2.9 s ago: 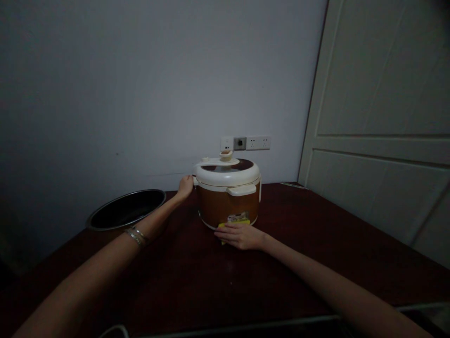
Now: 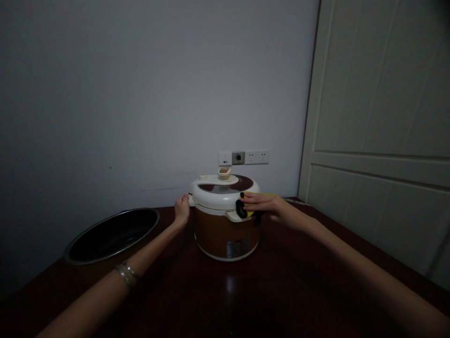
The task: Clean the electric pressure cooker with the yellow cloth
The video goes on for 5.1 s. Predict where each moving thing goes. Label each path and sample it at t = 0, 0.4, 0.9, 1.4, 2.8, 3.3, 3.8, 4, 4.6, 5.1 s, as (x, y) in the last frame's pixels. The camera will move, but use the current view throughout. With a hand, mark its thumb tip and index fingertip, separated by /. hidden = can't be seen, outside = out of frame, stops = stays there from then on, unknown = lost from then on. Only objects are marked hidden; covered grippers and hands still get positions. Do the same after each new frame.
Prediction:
yellow and black cloth: (247, 208) (214, 198) (262, 193) (260, 237) (262, 249) (239, 291) (198, 234) (207, 242) (213, 232) (222, 247)
left hand: (187, 196)/(190, 202) (187, 195)/(191, 202) (187, 196)/(189, 202) (187, 196)/(190, 202) (235, 237)/(250, 233) (223, 224)/(236, 220) (181, 204)/(193, 200) (179, 210)/(193, 203) (172, 204)/(183, 195) (182, 199)/(192, 193)
right hand: (260, 214)/(240, 210) (226, 201)/(203, 201) (263, 197)/(260, 182) (258, 236)/(262, 225) (260, 241)/(262, 241) (238, 280)/(237, 274) (183, 248)/(179, 247) (196, 260)/(189, 265) (199, 255)/(182, 249) (216, 264)/(205, 258)

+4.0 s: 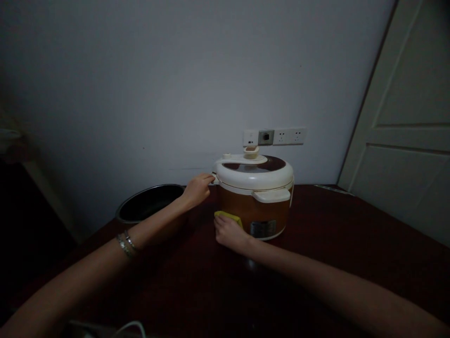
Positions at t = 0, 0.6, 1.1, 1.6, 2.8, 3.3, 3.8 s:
yellow and black cloth: (229, 219) (237, 210) (248, 229) (284, 241) (302, 207) (310, 226) (314, 214)
left hand: (203, 186)/(216, 181) (196, 180)/(207, 172) (206, 176)/(216, 171) (267, 195)/(276, 194) (273, 209)/(288, 198) (273, 205)/(289, 198) (263, 146)/(270, 145)
right hand: (219, 233)/(213, 236) (224, 229)/(207, 221) (239, 239)/(228, 232) (275, 251)/(261, 246) (293, 204)/(294, 197) (295, 221)/(292, 219) (298, 220)/(292, 220)

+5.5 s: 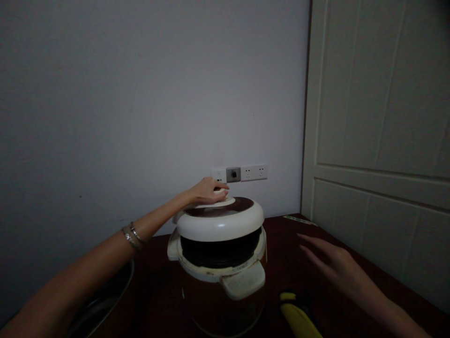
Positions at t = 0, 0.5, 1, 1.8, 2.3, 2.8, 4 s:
white and brown pressure cooker lid: (220, 215) (215, 189) (210, 183) (203, 172) stops
right hand: (304, 251)/(296, 236) (256, 183)/(249, 174) (244, 167)/(237, 161) (223, 147)/(218, 148) (216, 145)/(216, 151) (213, 147)/(213, 150) (209, 155)/(210, 152)

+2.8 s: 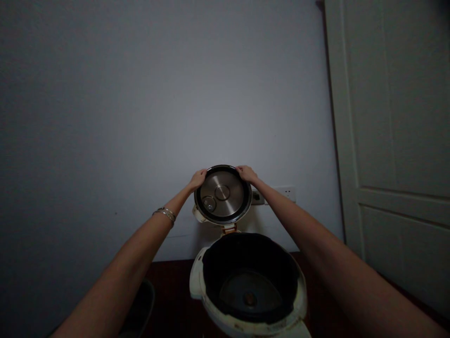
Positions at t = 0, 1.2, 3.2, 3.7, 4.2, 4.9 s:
yellow and black cloth: hidden hidden hidden hidden (263, 195) (210, 194)

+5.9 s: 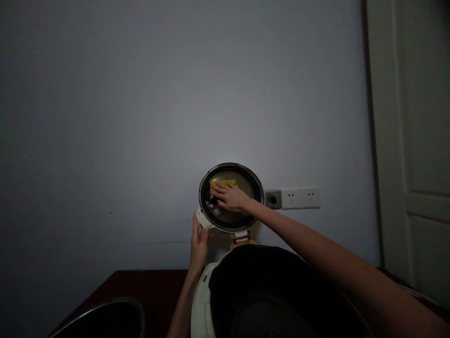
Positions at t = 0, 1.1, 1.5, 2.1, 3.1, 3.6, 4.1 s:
yellow and black cloth: (221, 188) (234, 185) (226, 180) (227, 193) (225, 193) (233, 183) (230, 179)
right hand: (217, 202)/(210, 192) (225, 197)/(222, 188) (218, 193)/(215, 183) (220, 208)/(215, 197) (221, 209)/(214, 198) (230, 195)/(222, 184) (229, 191)/(220, 181)

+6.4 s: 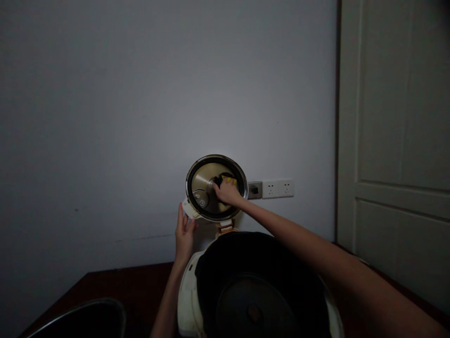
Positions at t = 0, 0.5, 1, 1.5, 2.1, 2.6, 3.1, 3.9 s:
yellow and black cloth: (227, 183) (223, 190) (224, 191) (228, 193) (213, 191) (218, 170) (224, 192) (217, 179)
right hand: (212, 185)/(226, 180) (209, 192)/(222, 188) (213, 197)/(219, 200) (215, 202)/(226, 192) (199, 203)/(201, 192) (209, 181)/(206, 173) (217, 207)/(211, 197) (212, 191)/(207, 182)

